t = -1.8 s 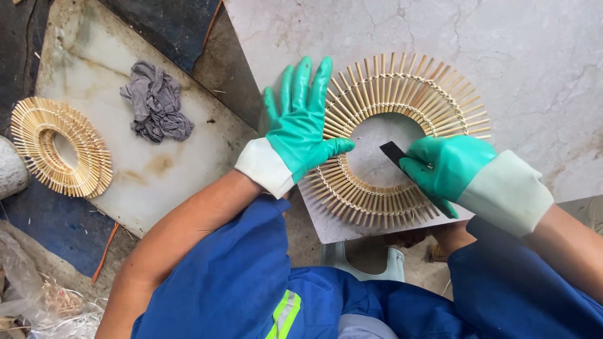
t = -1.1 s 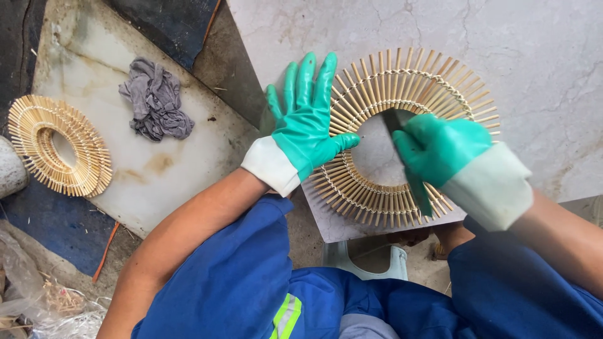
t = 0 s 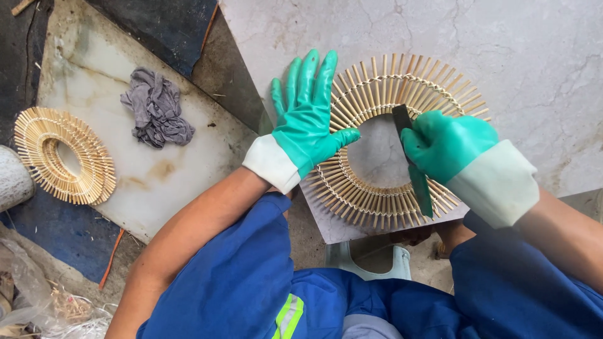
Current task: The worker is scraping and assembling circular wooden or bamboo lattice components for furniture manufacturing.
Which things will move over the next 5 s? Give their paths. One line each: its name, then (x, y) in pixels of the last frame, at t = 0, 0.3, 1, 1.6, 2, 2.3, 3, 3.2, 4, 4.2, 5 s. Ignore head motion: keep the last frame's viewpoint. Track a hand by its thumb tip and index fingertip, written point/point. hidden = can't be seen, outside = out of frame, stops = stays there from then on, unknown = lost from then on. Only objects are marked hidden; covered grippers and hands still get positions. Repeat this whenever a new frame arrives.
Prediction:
green-handled scraper knife: (413, 161) (409, 162) (396, 199) (383, 167) (398, 188) (392, 193) (393, 166) (407, 187) (403, 184) (382, 171) (408, 204)
left hand: (354, 142)/(328, 58) (355, 142)/(329, 59) (357, 133)/(336, 51) (349, 141)/(318, 64) (359, 136)/(331, 52) (351, 133)/(328, 55) (350, 142)/(319, 66) (352, 140)/(324, 59) (352, 145)/(325, 65) (353, 144)/(327, 62) (351, 133)/(331, 55)
right hand: (404, 134)/(416, 141) (401, 136)/(411, 140) (382, 184)/(382, 179) (374, 148)/(392, 153) (387, 168)/(402, 178) (382, 177)/(398, 180) (384, 141)/(395, 148) (403, 157)/(418, 172) (397, 174)/(418, 179) (378, 154)/(392, 157) (389, 188)/(405, 191)

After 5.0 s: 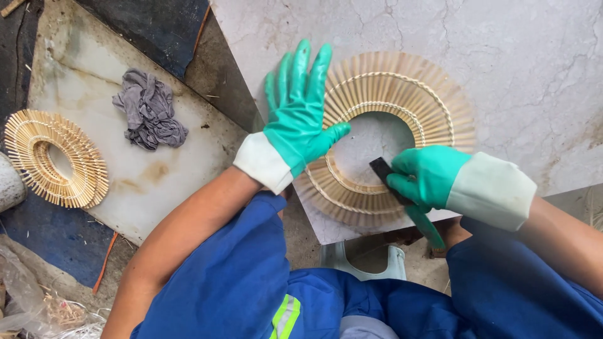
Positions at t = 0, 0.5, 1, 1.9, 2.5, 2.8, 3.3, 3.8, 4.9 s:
round bamboo lattice ring: (379, 141) (390, 141) (390, 142) (390, 142) (391, 142) (382, 143) stops
green-handled scraper knife: (407, 202) (383, 166) (404, 163) (400, 194) (402, 195) (404, 185) (395, 207) (407, 194) (414, 188)
left hand: (349, 130)/(328, 50) (350, 141)/(320, 62) (351, 140)/(319, 59) (372, 118)/(396, 42) (372, 120)/(392, 41) (352, 135)/(342, 48) (351, 135)/(333, 52) (352, 139)/(336, 56) (344, 147)/(317, 60)
right hand: (387, 186)/(404, 189) (372, 142)/(390, 149) (400, 135)/(409, 148) (388, 172)/(402, 183) (389, 172)/(403, 186) (397, 167)/(414, 173) (379, 187)/(398, 191) (396, 179)/(412, 182) (401, 174)/(411, 173)

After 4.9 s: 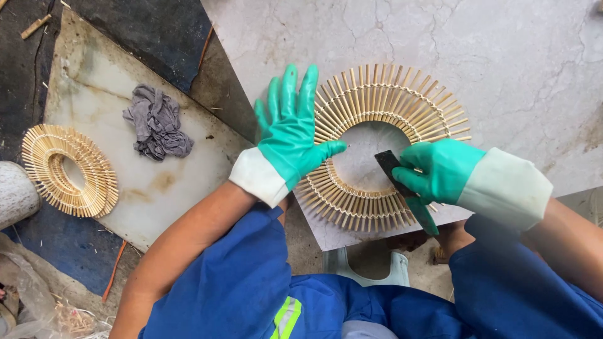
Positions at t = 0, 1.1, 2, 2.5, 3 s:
round bamboo lattice ring: (377, 149) (382, 153) (385, 156) (446, 149) (401, 116)
green-handled scraper knife: (407, 193) (399, 194) (446, 162) (496, 146) (549, 128)
left hand: (339, 155)/(310, 73) (331, 139)/(309, 82) (331, 138)/(317, 93) (350, 219)/(377, 186) (322, 185)/(339, 172)
right hand: (393, 179)/(404, 178) (390, 175)/(400, 180) (452, 134)/(452, 144) (566, 113)/(552, 122) (543, 114)/(544, 134)

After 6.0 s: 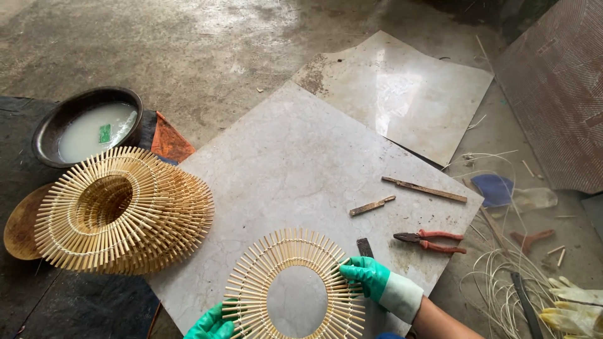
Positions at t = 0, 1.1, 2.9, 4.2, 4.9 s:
round bamboo lattice ring: (296, 294) (172, 166) (262, 139) (262, 139) hidden
round bamboo lattice ring: outside outside outside outside (313, 291)
left hand: (229, 323)/(232, 306) (66, 259)/(70, 231) (74, 333)/(42, 334) outside outside/(324, 322)

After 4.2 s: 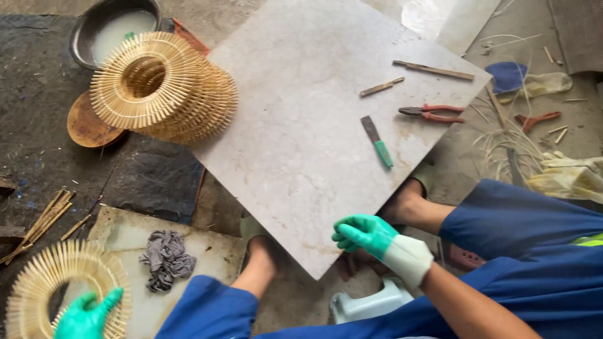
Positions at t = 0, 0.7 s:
round bamboo lattice ring: (68, 299) (327, 133)
left hand: (122, 308)/(108, 294) (325, 196)/(329, 167)
right hand: (343, 229)/(337, 228) (368, 186)/(364, 189)

